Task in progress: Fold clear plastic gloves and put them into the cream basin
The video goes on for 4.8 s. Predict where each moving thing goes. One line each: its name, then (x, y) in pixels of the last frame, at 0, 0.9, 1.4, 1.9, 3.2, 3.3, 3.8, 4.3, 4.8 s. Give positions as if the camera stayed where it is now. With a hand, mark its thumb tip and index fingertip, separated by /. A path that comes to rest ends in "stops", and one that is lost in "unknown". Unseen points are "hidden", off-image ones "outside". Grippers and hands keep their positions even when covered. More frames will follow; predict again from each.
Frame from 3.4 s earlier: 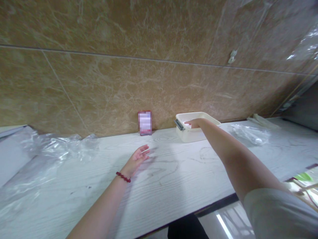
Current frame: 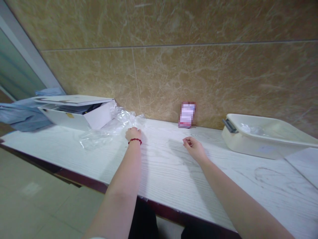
clear plastic glove: (137, 123) (164, 134) (178, 141) (175, 143) (182, 140) (182, 140) (178, 140) (177, 135) (176, 139)
left hand: (140, 129)/(137, 129) (177, 140)/(179, 141) (179, 138)/(179, 141) (172, 129)/(171, 131) (175, 136)/(175, 133) (175, 136)/(175, 135) (171, 135)/(172, 127) (168, 133)/(167, 120) (168, 132)/(168, 123)
right hand: (184, 142)/(183, 142) (184, 141)/(183, 140) (181, 144)/(180, 137) (180, 145)/(180, 143) (189, 136)/(186, 135) (189, 137)/(188, 135) (187, 144)/(186, 136) (195, 140)/(195, 127) (191, 138)/(194, 128)

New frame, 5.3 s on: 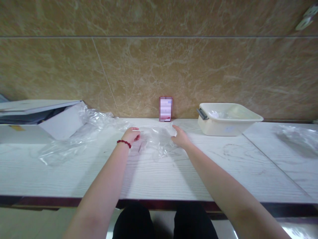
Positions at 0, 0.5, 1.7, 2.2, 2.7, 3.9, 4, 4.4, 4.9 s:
clear plastic glove: (157, 141) (165, 142) (165, 129) (163, 134) (160, 130) (165, 138) (165, 138) (164, 142) (167, 152)
left hand: (140, 135)/(139, 130) (153, 135)/(152, 132) (152, 128)/(155, 127) (151, 131)/(153, 129) (150, 125)/(149, 126) (154, 147)/(157, 145) (154, 148)/(158, 147) (154, 158)/(158, 155) (158, 148)/(161, 145)
right hand: (173, 137)/(172, 126) (178, 142)/(177, 133) (177, 131)/(176, 130) (177, 135)/(174, 131) (174, 126)/(174, 126) (177, 148)/(172, 147) (177, 150)/(172, 149) (185, 158)/(173, 156) (180, 145)/(173, 140)

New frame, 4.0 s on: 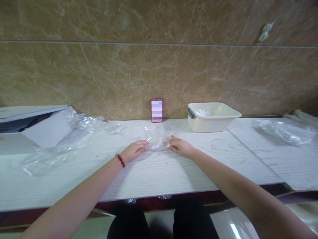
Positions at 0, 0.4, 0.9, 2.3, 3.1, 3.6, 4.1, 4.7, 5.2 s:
clear plastic glove: (158, 138) (157, 142) (159, 151) (158, 149) (159, 151) (159, 156) (160, 156) (159, 155) (160, 152)
left hand: (147, 148)/(151, 147) (147, 157)/(151, 155) (151, 148)/(154, 144) (149, 149)/(148, 138) (146, 177)/(145, 162) (149, 185)/(147, 165) (149, 184)/(149, 165) (149, 183)/(147, 166) (146, 154)/(147, 147)
right hand: (169, 148)/(164, 148) (176, 155)/(166, 154) (171, 143)/(165, 139) (160, 146)/(164, 136) (175, 174)/(173, 160) (167, 180)/(166, 163) (171, 176)/(170, 162) (172, 176)/(171, 165) (173, 176)/(172, 166)

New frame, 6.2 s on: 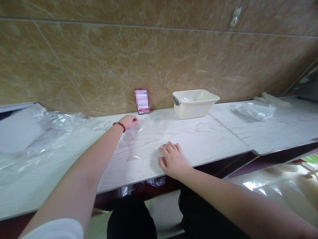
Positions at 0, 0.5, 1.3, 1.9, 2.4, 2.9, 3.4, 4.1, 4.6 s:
clear plastic glove: (151, 140) (150, 139) (150, 139) (150, 139) (148, 139) (148, 139) (145, 139) stops
left hand: (137, 122)/(137, 122) (136, 118)/(136, 118) (145, 129)/(144, 124) (145, 127)/(143, 120) (132, 126)/(131, 120) (126, 133)/(123, 131) (128, 128)/(126, 128) (133, 132)/(131, 126) (133, 139)/(133, 134)
right hand: (160, 159)/(160, 151) (160, 158)/(160, 150) (160, 158)/(160, 151) (160, 158)/(160, 150) (163, 155)/(161, 147) (149, 128)/(146, 128) (141, 133)/(136, 133) (136, 130)/(134, 129) (144, 129)/(139, 130)

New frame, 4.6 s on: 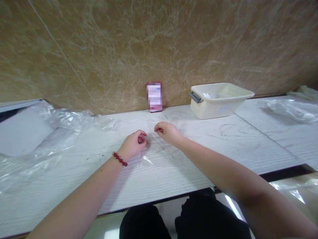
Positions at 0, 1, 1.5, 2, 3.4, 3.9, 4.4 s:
left hand: (147, 142)/(147, 137) (147, 143)/(147, 142) (147, 144)/(149, 139) (148, 148)/(149, 138) (147, 151)/(148, 136) (145, 152)/(146, 133) (146, 130)/(148, 127)
right hand: (159, 131)/(154, 132) (164, 136)/(159, 139) (164, 137)/(159, 141) (165, 136)/(160, 140) (160, 140)/(158, 136) (176, 122)/(175, 119) (181, 121)/(181, 121)

